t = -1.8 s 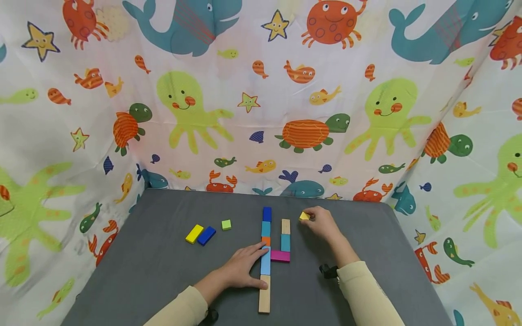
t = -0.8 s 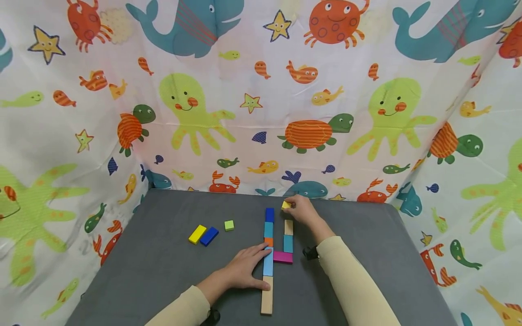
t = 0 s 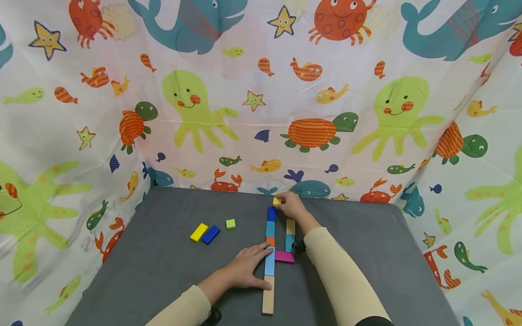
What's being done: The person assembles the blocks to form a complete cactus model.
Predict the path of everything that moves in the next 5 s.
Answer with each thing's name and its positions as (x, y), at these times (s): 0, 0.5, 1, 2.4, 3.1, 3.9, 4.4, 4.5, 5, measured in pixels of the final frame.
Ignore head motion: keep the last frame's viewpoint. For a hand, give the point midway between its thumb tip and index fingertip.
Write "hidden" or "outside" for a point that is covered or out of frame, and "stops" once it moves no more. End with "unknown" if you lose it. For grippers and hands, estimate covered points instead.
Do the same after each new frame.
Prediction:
right hand: (277, 201) (273, 200) (273, 202) (285, 223) (288, 239) (288, 242) unknown

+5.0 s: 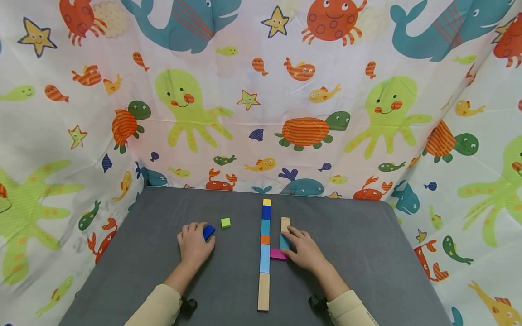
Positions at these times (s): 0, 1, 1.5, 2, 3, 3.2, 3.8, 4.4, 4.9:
dark blue rectangular block: (208, 232) (213, 227) (229, 230) (238, 228) (253, 232) stops
left hand: (214, 228) (217, 226) (233, 226) (242, 227) (257, 231) (258, 230) (259, 231) (248, 226) (227, 215)

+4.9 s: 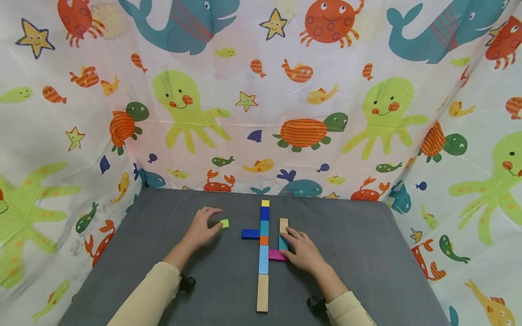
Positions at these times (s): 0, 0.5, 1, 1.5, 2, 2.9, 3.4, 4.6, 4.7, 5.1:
yellow rectangular block: (192, 232) (192, 232) (194, 234) (193, 234) (195, 231) (219, 215) (234, 215) (245, 220) stops
left hand: (225, 217) (206, 221) (199, 232) (197, 231) (200, 230) (223, 215) (238, 214) (248, 220) stops

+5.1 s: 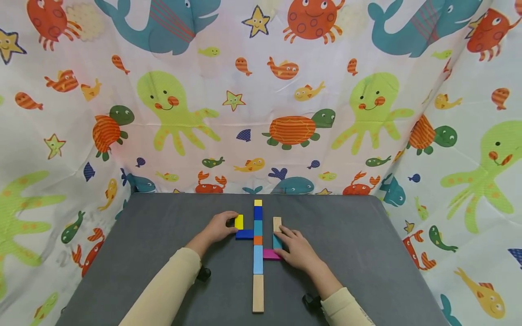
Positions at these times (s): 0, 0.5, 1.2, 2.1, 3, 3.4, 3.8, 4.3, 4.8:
small green cube: hidden hidden (217, 226) (217, 222) (230, 208) (237, 207) (237, 208) (240, 210) hidden
left hand: (241, 221) (229, 215) (219, 223) (221, 222) (233, 207) (239, 206) stops

